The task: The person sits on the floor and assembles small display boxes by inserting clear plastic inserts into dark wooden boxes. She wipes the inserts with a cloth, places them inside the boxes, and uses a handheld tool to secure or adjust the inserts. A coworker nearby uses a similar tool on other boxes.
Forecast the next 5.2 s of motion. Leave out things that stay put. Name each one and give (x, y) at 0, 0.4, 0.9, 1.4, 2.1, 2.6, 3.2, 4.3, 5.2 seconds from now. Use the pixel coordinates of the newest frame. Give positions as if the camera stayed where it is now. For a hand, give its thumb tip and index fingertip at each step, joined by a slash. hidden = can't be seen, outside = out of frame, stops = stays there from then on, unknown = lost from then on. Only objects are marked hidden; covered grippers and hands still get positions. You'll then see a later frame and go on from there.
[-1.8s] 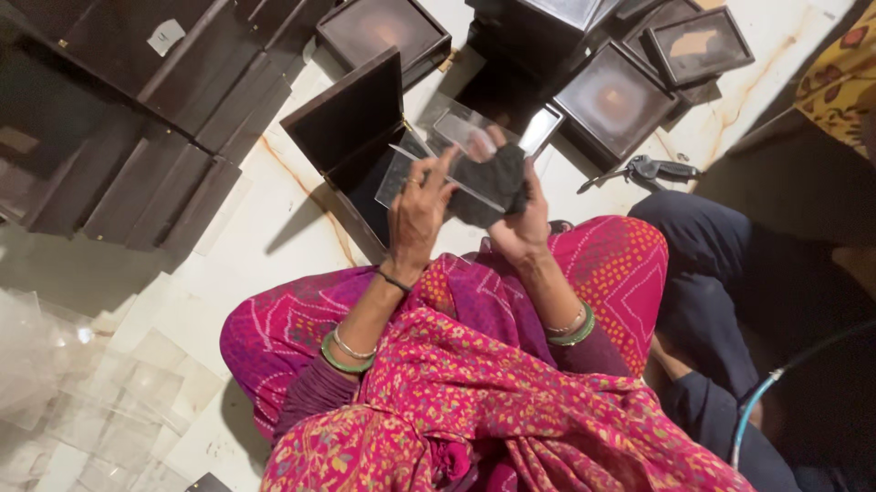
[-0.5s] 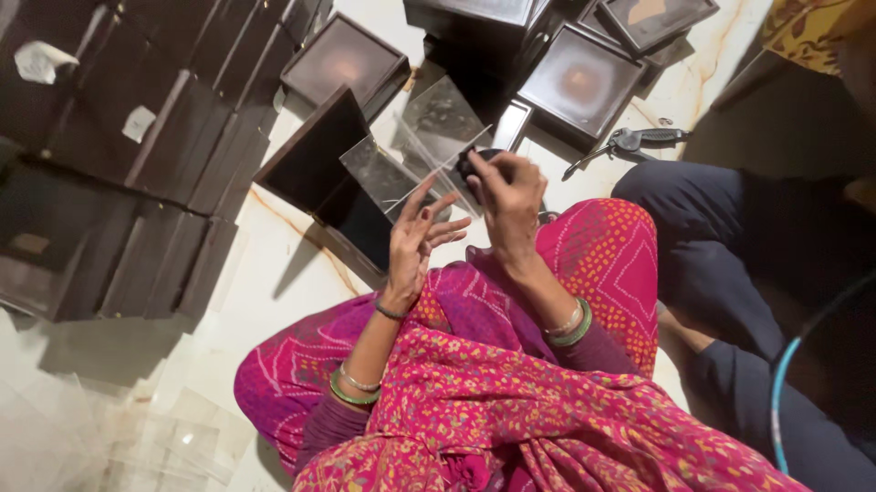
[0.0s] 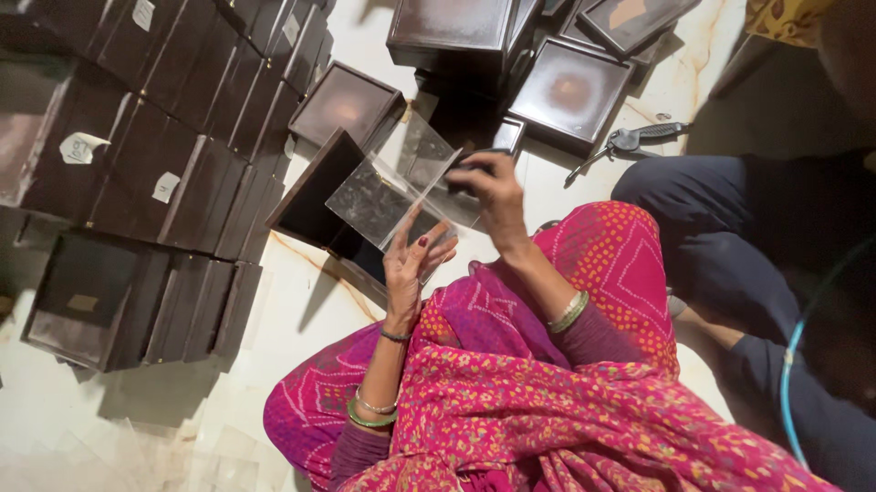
clear plastic divider insert: (411, 195) (417, 193) (403, 198) (421, 212) (436, 212) (433, 214) (428, 225) (440, 227) (430, 227)
black wiping cloth: (468, 178) (470, 197) (482, 174) (461, 198) (500, 140) (503, 175) (513, 147) (447, 212) (445, 218)
left hand: (422, 237)/(416, 205) (419, 240)/(419, 207) (401, 236)/(387, 201) (419, 248)/(413, 219) (423, 248)/(415, 215) (428, 249)/(430, 233) (411, 253)/(420, 245) (432, 260)/(435, 238) (425, 259)/(431, 245)
right hand: (475, 185)/(459, 172) (498, 177)/(480, 176) (501, 197)/(489, 184) (468, 213)/(448, 196) (512, 150)/(510, 128) (479, 190)/(472, 193) (489, 184)/(501, 152) (457, 214)/(446, 191) (467, 209)/(465, 184)

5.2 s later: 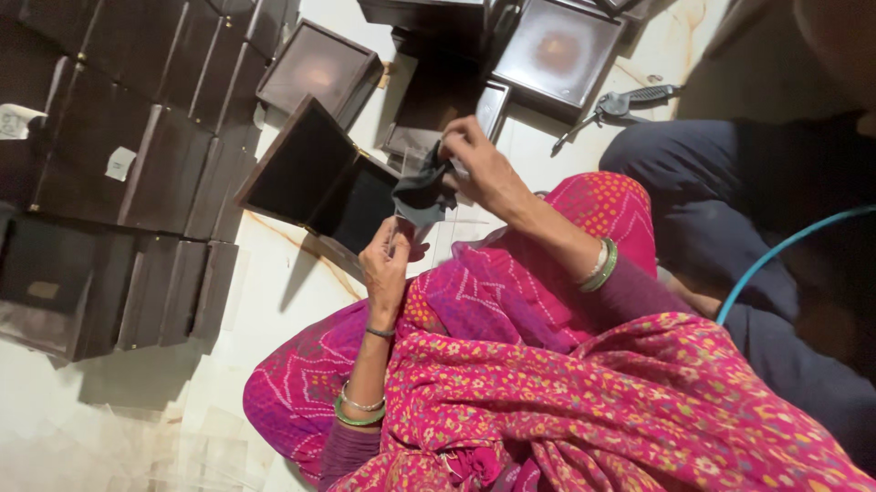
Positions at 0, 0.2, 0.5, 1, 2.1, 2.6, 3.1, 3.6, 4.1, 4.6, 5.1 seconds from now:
clear plastic divider insert: (408, 198) (407, 199) (405, 206) (410, 200) (423, 195) (391, 215) (405, 215) (397, 216) (395, 220) (392, 223) (397, 227)
black wiping cloth: (423, 189) (419, 200) (415, 215) (417, 204) (420, 210) (399, 242) (400, 244) (393, 235) (386, 241) (398, 235) (403, 239)
left hand: (404, 232)/(410, 218) (403, 235)/(409, 213) (397, 231)/(403, 212) (406, 239)/(410, 214) (399, 231)/(399, 212) (358, 223)/(382, 220) (372, 226)/(392, 211) (363, 228)/(385, 204) (358, 234)/(372, 207) (363, 225)/(375, 205) (371, 226)/(372, 196)
right hand: (446, 178)/(443, 151) (442, 171)/(416, 162) (424, 219)/(417, 202) (425, 185)/(420, 172) (426, 231)/(410, 210) (403, 259)/(383, 251) (409, 260)/(393, 252) (407, 261)/(393, 256) (394, 265)/(381, 256) (409, 259)/(399, 253) (412, 269)/(404, 263)

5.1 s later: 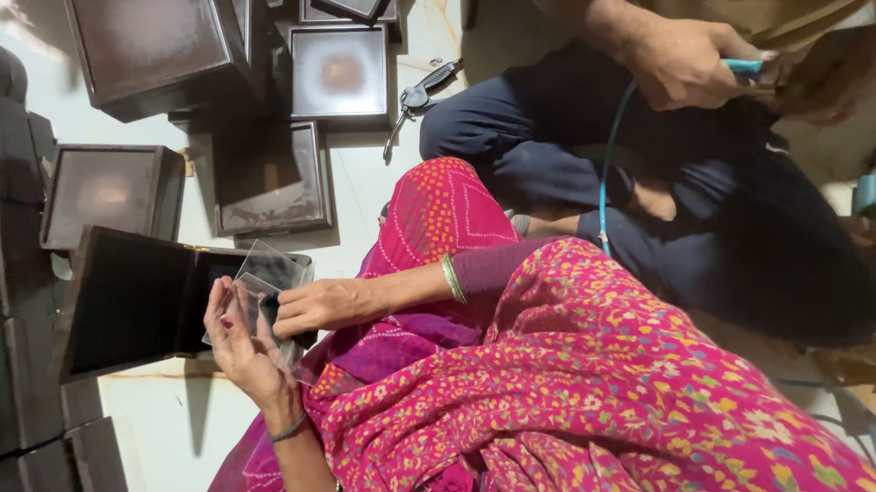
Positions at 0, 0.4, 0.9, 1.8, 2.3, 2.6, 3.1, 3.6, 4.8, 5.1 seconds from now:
clear plastic divider insert: (260, 301) (270, 296) (266, 310) (276, 290) (277, 272) (256, 284) (230, 298) (243, 292) (187, 313) (189, 315)
black wiping cloth: (274, 309) (273, 377) (254, 255) (291, 290) (293, 273) (260, 272) (234, 233) (282, 268) (222, 319) (244, 346)
left hand: (228, 316)/(216, 285) (221, 307)/(225, 275) (204, 340)/(178, 309) (276, 306)/(253, 282) (280, 298)/(257, 272) (276, 312)/(266, 301) (234, 329)/(215, 307) (204, 339)/(200, 309) (144, 383)/(132, 344) (148, 389)/(138, 347)
right hand: (299, 332)/(286, 331) (299, 379)/(283, 392) (273, 260)/(261, 235) (286, 300)/(284, 276) (285, 285)/(285, 264) (257, 279)/(242, 264) (233, 250)/(217, 215) (306, 272)/(265, 249) (229, 327)/(193, 335) (276, 361)/(234, 372)

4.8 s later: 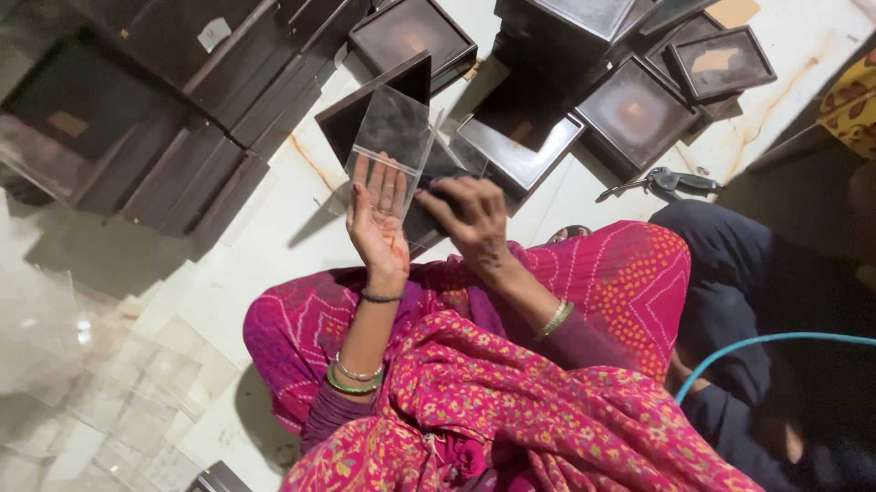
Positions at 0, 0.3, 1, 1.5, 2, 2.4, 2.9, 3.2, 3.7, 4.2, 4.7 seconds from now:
clear plastic divider insert: (411, 171) (406, 172) (414, 167) (402, 174) (391, 189) (375, 194) (390, 167) (390, 160) (437, 200) (417, 199) (453, 227)
black wiping cloth: (441, 198) (419, 226) (424, 220) (531, 157) (444, 174) (437, 168) (423, 176) (418, 211) (428, 182) (394, 219) (479, 196)
left hand: (352, 184)/(363, 154) (344, 189)/(358, 158) (353, 187)/(365, 156) (338, 178)/(353, 151) (335, 192)/(348, 167) (314, 181)/(332, 163) (387, 214)/(371, 158) (319, 215)/(361, 158) (406, 229)/(422, 185) (396, 189)/(441, 168) (437, 237)/(436, 194)
right hand: (433, 206)/(422, 190) (422, 255)/(399, 234) (432, 233)/(411, 212) (529, 172)/(531, 134) (439, 194)/(428, 182) (441, 179)/(435, 160) (440, 219)/(434, 182) (417, 242)/(399, 219) (425, 245)/(411, 158) (391, 278)/(353, 232) (468, 247)/(478, 174)

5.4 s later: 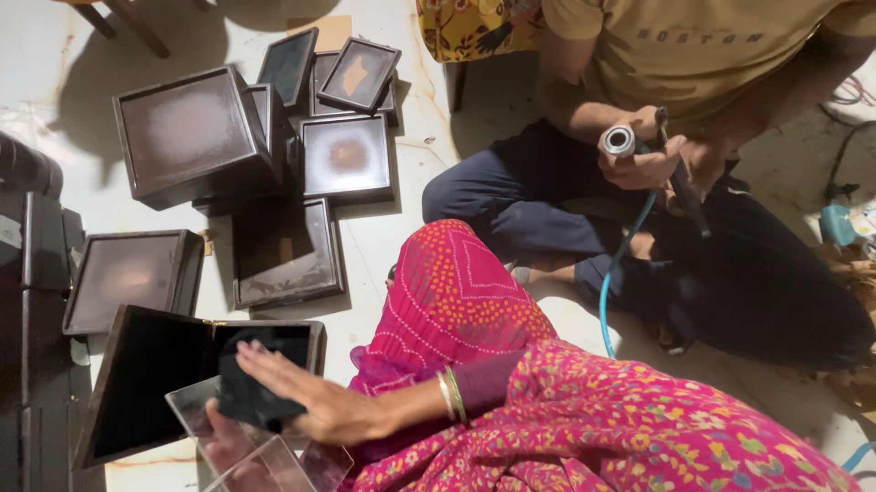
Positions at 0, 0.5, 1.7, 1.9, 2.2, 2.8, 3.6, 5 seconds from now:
clear plastic divider insert: (257, 440) (255, 428) (208, 441) (197, 443) (191, 446) (222, 428) (233, 392) (240, 409)
black wiping cloth: (260, 376) (204, 424) (172, 488) (180, 456) (248, 451) (288, 435) (298, 332) (272, 388)
left hand: (231, 434)/(219, 386) (220, 450)/(212, 398) (173, 470)/(179, 413) (149, 480)/(159, 421) (130, 491)/(142, 436) (233, 443)/(222, 434) (224, 466)/(195, 408) (246, 439)/(201, 419)
right hand: (271, 433)/(243, 365) (257, 487)/(159, 445) outside (242, 484)/(176, 432) outside/(240, 491) (288, 427)/(270, 442) (302, 363)/(295, 352) (313, 398)/(268, 404)

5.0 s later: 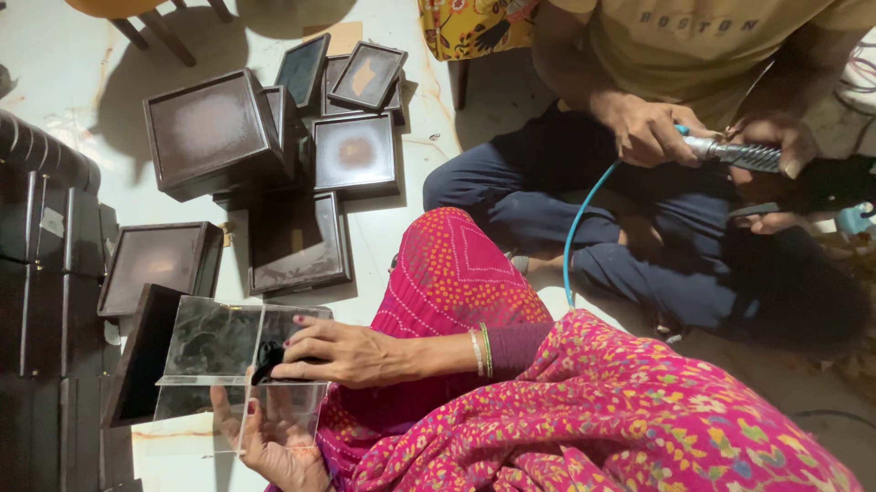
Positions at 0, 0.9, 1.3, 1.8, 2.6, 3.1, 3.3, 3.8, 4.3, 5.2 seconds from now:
clear plastic divider insert: (249, 379) (256, 345) (265, 359) (265, 359) (301, 358) (283, 365) (278, 366) (239, 368) (248, 367) (209, 380)
black wiping cloth: (278, 358) (304, 222) (226, 335) (246, 310) (257, 301) (326, 248) (316, 338) (351, 313) (288, 376) (316, 332)
left hand: (254, 405)/(215, 387) (282, 381)/(249, 361) (282, 377)/(256, 360) (286, 380)/(257, 358) (307, 373)/(286, 349) (282, 382)/(258, 361) (284, 382)/(258, 364) (251, 400)/(221, 389) (272, 397)/(235, 389) (243, 411)/(201, 402)
right hand: (315, 370)/(273, 372) (322, 232)/(292, 212) (272, 324)/(232, 343) (292, 301)/(264, 310) (287, 300)/(267, 310) (350, 262)/(331, 250) (347, 340)/(318, 336) (372, 318)/(355, 317) (303, 377)/(282, 372) (350, 337)/(316, 324)

